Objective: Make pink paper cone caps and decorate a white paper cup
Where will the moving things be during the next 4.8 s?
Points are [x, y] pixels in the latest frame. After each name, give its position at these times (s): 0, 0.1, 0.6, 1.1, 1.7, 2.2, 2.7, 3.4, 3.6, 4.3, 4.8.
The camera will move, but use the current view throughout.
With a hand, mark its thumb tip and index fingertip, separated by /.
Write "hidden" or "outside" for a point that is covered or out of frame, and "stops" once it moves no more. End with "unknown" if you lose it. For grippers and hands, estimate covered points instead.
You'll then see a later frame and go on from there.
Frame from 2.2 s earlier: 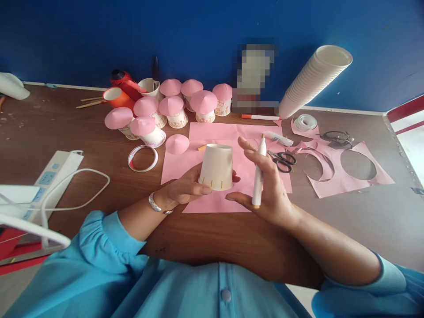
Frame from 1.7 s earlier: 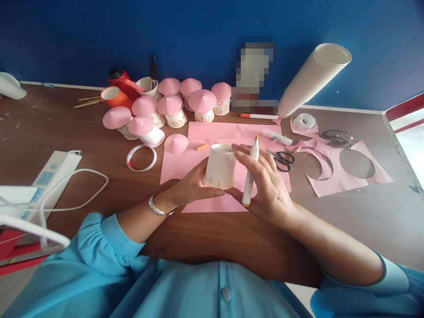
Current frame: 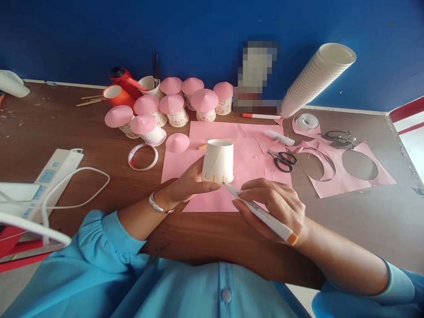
white marker with orange end: [262, 214] [263, 214] [276, 215] [272, 214] [271, 213] [270, 212] [270, 212] [273, 216] [295, 218] [251, 168] [275, 169]
left hand: [223, 186]/[231, 162] [223, 186]/[231, 163] [218, 182]/[231, 162] [218, 183]/[233, 165] [222, 185]/[236, 165] [222, 185]/[236, 164] [221, 184]/[235, 164] [220, 184]/[233, 167] [216, 181]/[231, 164] [228, 190]/[232, 157] [211, 173]/[228, 159]
right hand: [237, 198]/[240, 201] [238, 197]/[241, 201] [248, 196]/[250, 198] [246, 195]/[248, 199] [245, 194]/[249, 198] [244, 194]/[248, 197] [244, 194]/[248, 196] [246, 198]/[248, 204] [259, 201]/[251, 194] [230, 184]/[236, 153] [256, 174]/[257, 148]

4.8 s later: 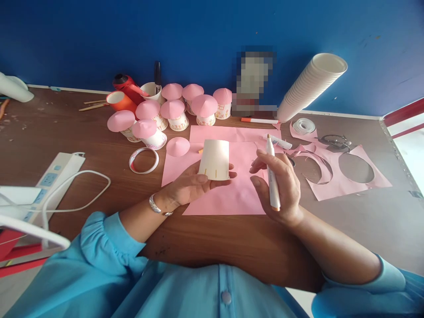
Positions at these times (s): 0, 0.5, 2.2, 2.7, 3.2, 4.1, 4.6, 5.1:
white paper cup with drawn marks: [215, 160] [212, 156] [228, 176] stops
white marker with orange end: [272, 173] [272, 165] [262, 163] [263, 160] [263, 158] [255, 157] [252, 160] [245, 153]
orange marker cap: [201, 152] [201, 152] [201, 152] [201, 152] [207, 148] [227, 150] [229, 155] [226, 150]
left hand: [210, 176]/[227, 162] [199, 168]/[224, 159] [230, 189]/[230, 173] [221, 196]/[222, 154] [203, 149]/[203, 150] [230, 154]/[226, 151] [230, 157]/[228, 157] [226, 152]/[226, 152]
right hand: [254, 177]/[255, 153] [251, 170]/[255, 151] [247, 167]/[248, 151] [249, 162]/[248, 145] [254, 155]/[254, 156] [251, 153]/[246, 155] [243, 159]/[240, 156] [249, 152]/[249, 153]

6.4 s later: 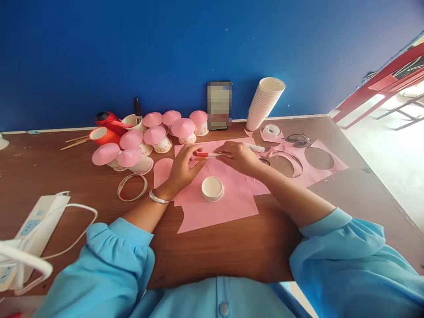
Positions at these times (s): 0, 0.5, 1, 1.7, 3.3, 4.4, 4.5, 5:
white paper cup with drawn marks: [213, 188] [213, 188] [213, 188] [213, 180] [210, 170] stops
white marker with red end: [219, 155] [228, 153] [244, 138] [239, 144] hidden [255, 203] stops
red marker cap: [202, 154] [205, 159] [205, 164] hidden hidden hidden hidden hidden
left hand: [206, 159]/[205, 149] [209, 162]/[210, 160] [205, 166]/[208, 163] [215, 195]/[220, 174] [207, 184]/[220, 169] [210, 191]/[222, 173] [210, 191]/[222, 174] [211, 191]/[223, 178]
right hand: [220, 155]/[215, 153] [224, 152]/[220, 154] [248, 132]/[242, 135] [238, 138]/[236, 144] unknown

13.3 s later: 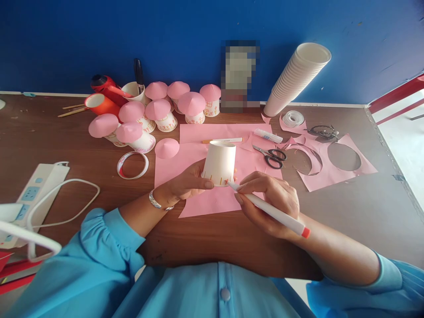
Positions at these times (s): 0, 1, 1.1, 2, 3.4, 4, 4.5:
white marker with red end: [270, 209] [273, 210] [274, 210] [249, 170] [261, 209] stops
left hand: [218, 186]/[233, 173] [216, 184]/[232, 170] [216, 183]/[232, 170] [230, 193]/[233, 154] [226, 188]/[228, 163] stops
right hand: [240, 192]/[241, 197] [244, 192]/[244, 200] [246, 191]/[243, 197] [226, 181]/[233, 153] [240, 192]/[238, 195] stops

